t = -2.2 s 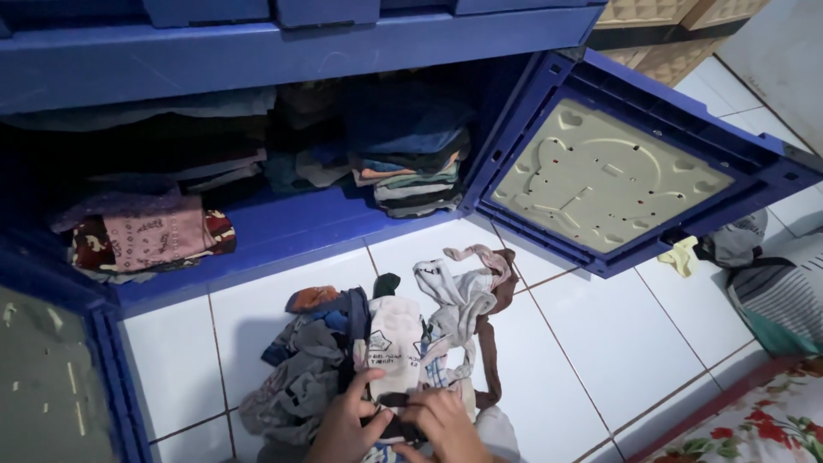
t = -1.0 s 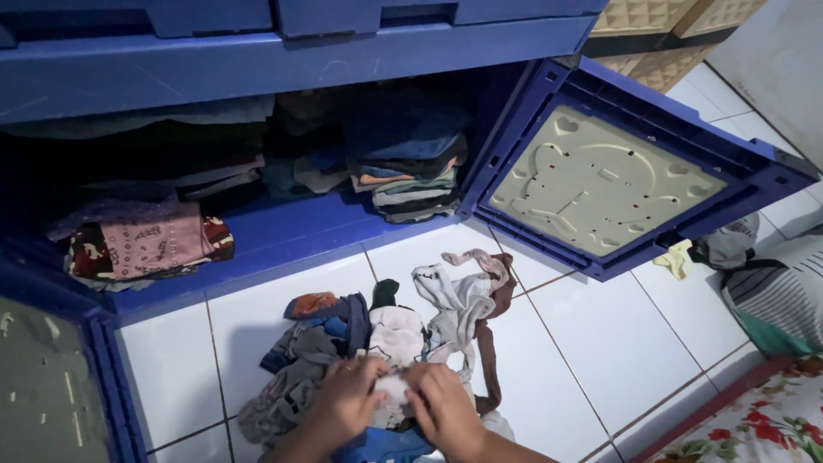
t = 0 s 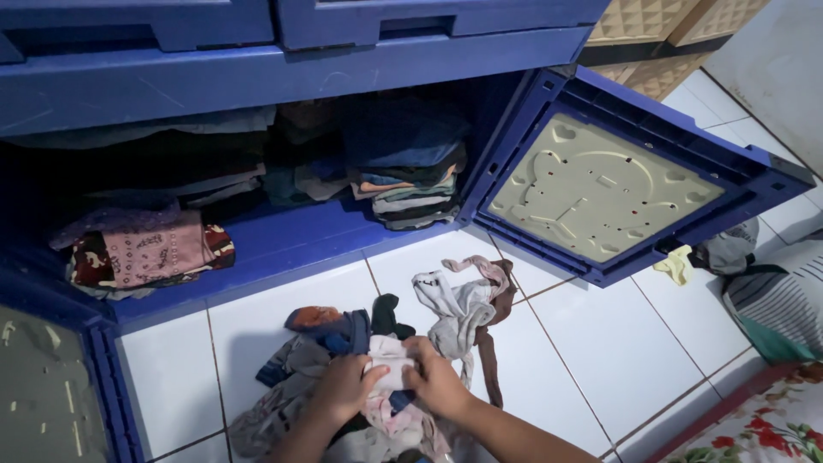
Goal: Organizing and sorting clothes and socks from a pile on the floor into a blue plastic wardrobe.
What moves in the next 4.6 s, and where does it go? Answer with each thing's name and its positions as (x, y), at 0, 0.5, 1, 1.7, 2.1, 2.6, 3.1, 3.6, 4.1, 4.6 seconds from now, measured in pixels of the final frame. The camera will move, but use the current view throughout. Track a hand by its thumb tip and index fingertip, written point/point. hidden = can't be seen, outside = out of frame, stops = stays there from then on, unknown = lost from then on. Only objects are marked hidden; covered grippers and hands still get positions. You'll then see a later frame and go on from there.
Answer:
white printed sock pair: (390, 368) (389, 370) (390, 385) (401, 401) (408, 409) (422, 401) (427, 391) (424, 386) (437, 387) (424, 393)
left hand: (388, 372)/(374, 372) (384, 341)/(381, 343) (380, 363)/(385, 362) (391, 377)/(393, 374) (399, 382)/(413, 377) (412, 381)/(407, 369) (417, 364)/(406, 356) (395, 346)/(398, 349) (409, 357)/(409, 338) (420, 380)/(420, 355)
right hand: (405, 373)/(400, 354) (399, 394)/(394, 364) (415, 410)/(407, 388) (421, 416)/(425, 407) (436, 424)/(425, 415) (436, 425)/(432, 398) (449, 417)/(447, 401) (450, 423)/(450, 412) (450, 401)/(455, 374) (440, 401)/(425, 380)

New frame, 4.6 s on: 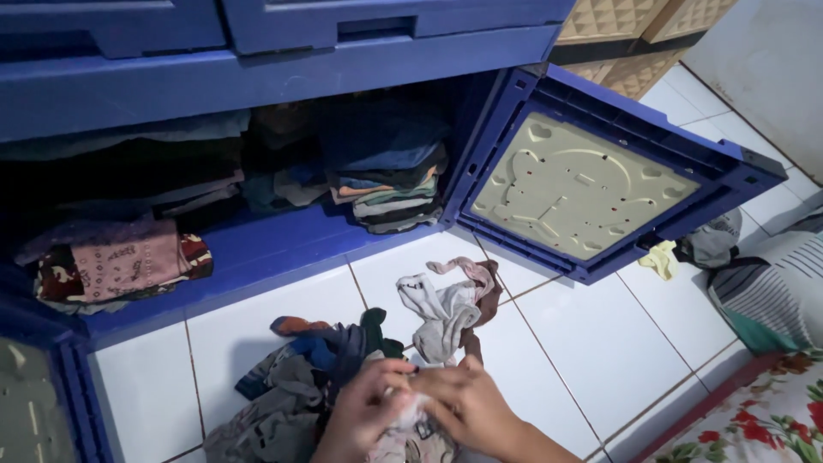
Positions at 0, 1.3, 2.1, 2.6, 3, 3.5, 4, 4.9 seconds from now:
white printed sock pair: (408, 406) (406, 412) (387, 410) (383, 410) (391, 411) (395, 400) (405, 336) (340, 270)
left hand: (404, 393)/(403, 367) (395, 415)/(405, 394) (379, 414)/(372, 406) (376, 389)/(370, 391) (377, 393)/(372, 394) (383, 395)/(378, 391) (394, 348)/(391, 325) (334, 273)/(329, 275)
right hand: (424, 414)/(408, 393) (414, 400)/(415, 404) (407, 424)/(410, 418) (392, 419)/(390, 389) (397, 439)/(384, 401) (419, 419)/(396, 395) (455, 368)/(448, 348) (502, 362)/(488, 361)

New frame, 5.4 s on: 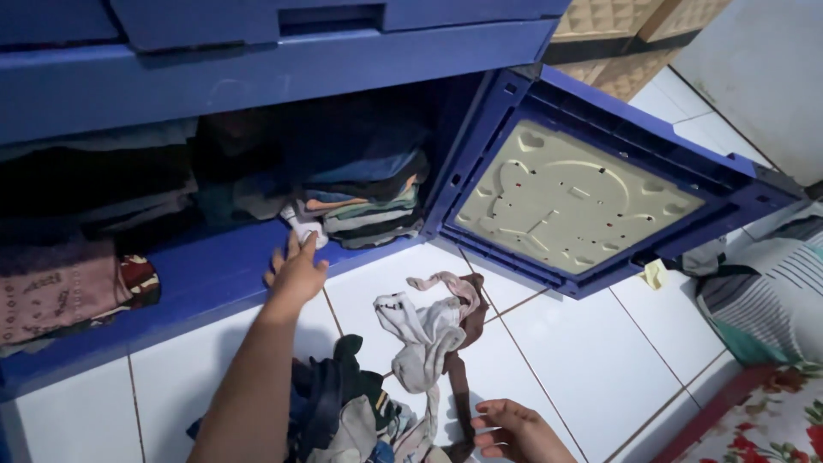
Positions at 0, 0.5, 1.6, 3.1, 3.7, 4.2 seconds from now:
light gray ankle sock: (400, 316) (411, 349) (401, 444) (455, 447) (539, 405) (535, 403)
bunch of mixed socks: (328, 414) (328, 414) (328, 414) (328, 414) outside (348, 377)
left hand: (329, 265)/(315, 232) (384, 358)/(388, 353) (376, 419)/(398, 420) (409, 443)/(434, 441) (356, 454)/(357, 411) outside/(419, 421)
right hand: (492, 408)/(481, 412) (477, 409)/(468, 408) (434, 443)/(423, 430) (512, 400)/(488, 405) (564, 381)/(554, 394) (572, 377)/(556, 382)

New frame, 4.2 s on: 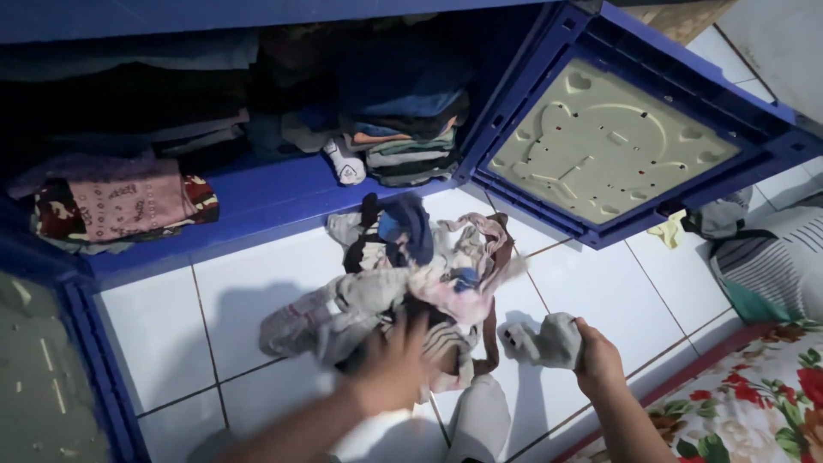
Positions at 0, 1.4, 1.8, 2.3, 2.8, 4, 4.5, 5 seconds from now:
light gray ankle sock: (545, 341) (593, 336) (588, 334) (576, 343) (561, 341) (579, 383) (585, 362) (585, 362)
bunch of mixed socks: (382, 296) (341, 318) (257, 297) (266, 321) (284, 328) stops
light blue striped sock: hidden hidden (461, 345) (461, 345) (461, 345) (461, 345) (461, 345) (423, 327)
pale pink sock: hidden hidden hidden hidden hidden hidden (430, 395) (447, 368)
left hand: (424, 400)/(438, 345) (300, 337)/(290, 284) (221, 306)/(202, 284) (263, 322)/(239, 296) (434, 330)/(446, 270) (475, 421)/(466, 396) (320, 352)/(321, 313) (376, 407)/(380, 371)
right hand: (582, 320)/(566, 324) (624, 319)/(600, 318) (623, 316)/(600, 314) (618, 315)/(596, 315) (592, 310)/(572, 316) (599, 335)/(586, 339) (530, 341)/(522, 339) (482, 346)/(486, 333)

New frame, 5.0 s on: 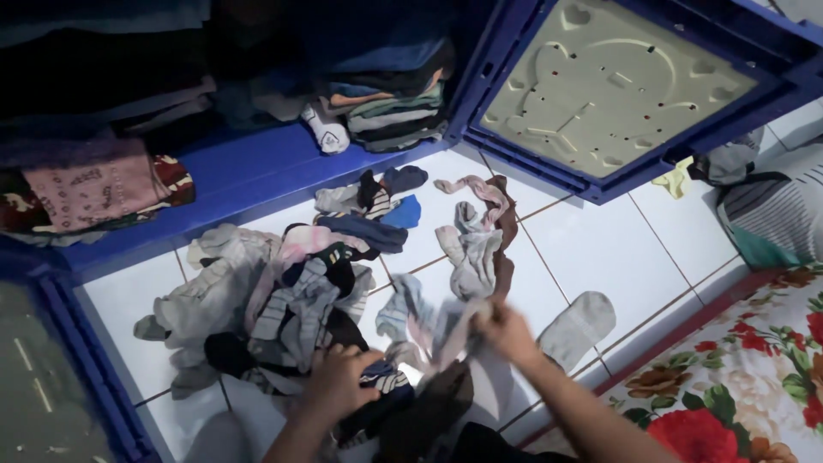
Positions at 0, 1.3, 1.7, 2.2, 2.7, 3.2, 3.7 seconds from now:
dark brown sock with white trim: (441, 396) (476, 303) (481, 308) (460, 333) (461, 337) (425, 327) (444, 330)
light blue striped sock: (406, 309) (400, 280) stops
pale pink sock: (444, 342) (438, 258) stops
left hand: (375, 385)/(376, 348) (388, 371)/(383, 348) (428, 367)/(427, 349) (455, 350)/(448, 318) (425, 338)/(425, 314) (415, 337)/(423, 320) (421, 339)/(431, 312)
right hand: (480, 317)/(483, 302) (535, 283)/(537, 288) (476, 318)/(483, 310) (482, 331)/(463, 323) (496, 336)/(474, 315) (472, 391)/(455, 365) (485, 369)/(478, 327)

